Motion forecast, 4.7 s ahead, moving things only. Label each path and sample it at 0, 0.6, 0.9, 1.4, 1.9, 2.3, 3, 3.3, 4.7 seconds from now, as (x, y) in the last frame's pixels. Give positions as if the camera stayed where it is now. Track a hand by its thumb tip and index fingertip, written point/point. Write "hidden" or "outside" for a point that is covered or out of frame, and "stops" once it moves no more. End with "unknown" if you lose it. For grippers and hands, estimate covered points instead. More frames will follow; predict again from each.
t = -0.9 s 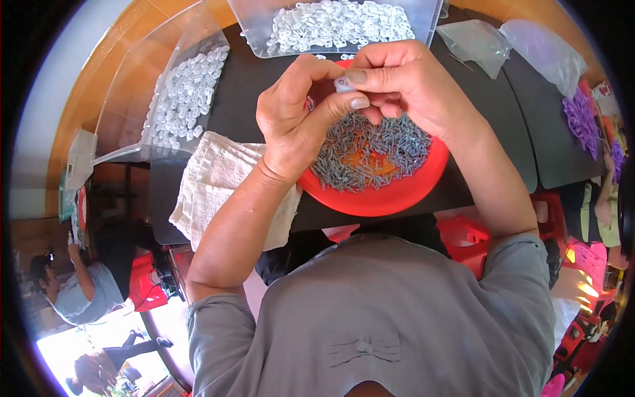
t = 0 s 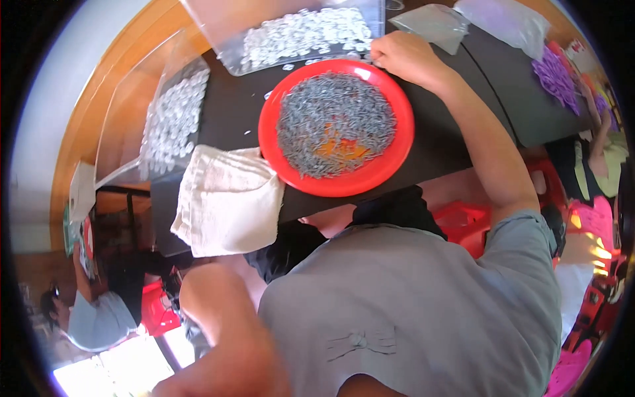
white two-hole oval disc: hidden hidden (352, 84) (349, 99) stops
small white plastic disc: (269, 95) (269, 95) (266, 83) (262, 63) (301, 58) (306, 71) (308, 77) (292, 82) (298, 70)
left hand: (267, 254)/(261, 248) (259, 85)/(258, 74) (275, 93)/(274, 85) (266, 66)/(266, 62) (304, 67)/(296, 55) (310, 77)/(303, 67) (303, 74)/(309, 82) (290, 74)/(297, 80) (301, 74)/(305, 74)
right hand: (386, 56)/(385, 56) (387, 58)/(386, 57) (362, 79)/(354, 72) (345, 77)/(338, 70) (318, 64)/(316, 63) (318, 66)/(318, 74) (320, 76)/(321, 75) (353, 73)/(354, 69) (315, 70)/(316, 67)

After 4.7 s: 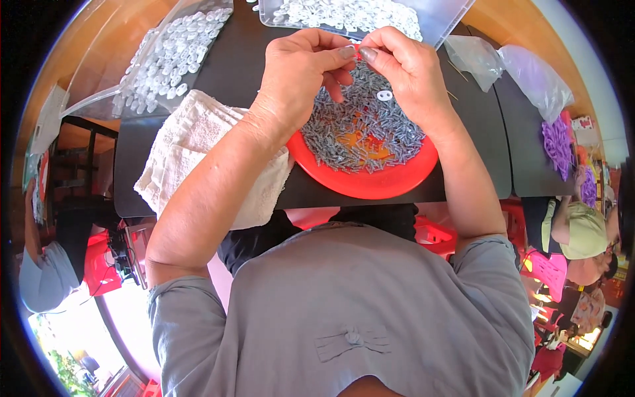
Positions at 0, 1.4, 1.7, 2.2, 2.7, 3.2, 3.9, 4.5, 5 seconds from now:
left hand: (350, 50)/(352, 51) (353, 57)/(349, 64) (346, 60)/(338, 62) (348, 61)/(341, 64) (347, 51)/(344, 60) (339, 45)/(342, 54) (344, 49)/(346, 59) (358, 53)/(357, 63) (362, 56)/(359, 64)
right hand: (367, 52)/(368, 50) (372, 59)/(365, 51) (366, 60)/(361, 53) (365, 60)/(362, 55) (375, 53)/(370, 46) outside/(330, 385) outside (380, 54)/(375, 49) (379, 52)/(376, 49)

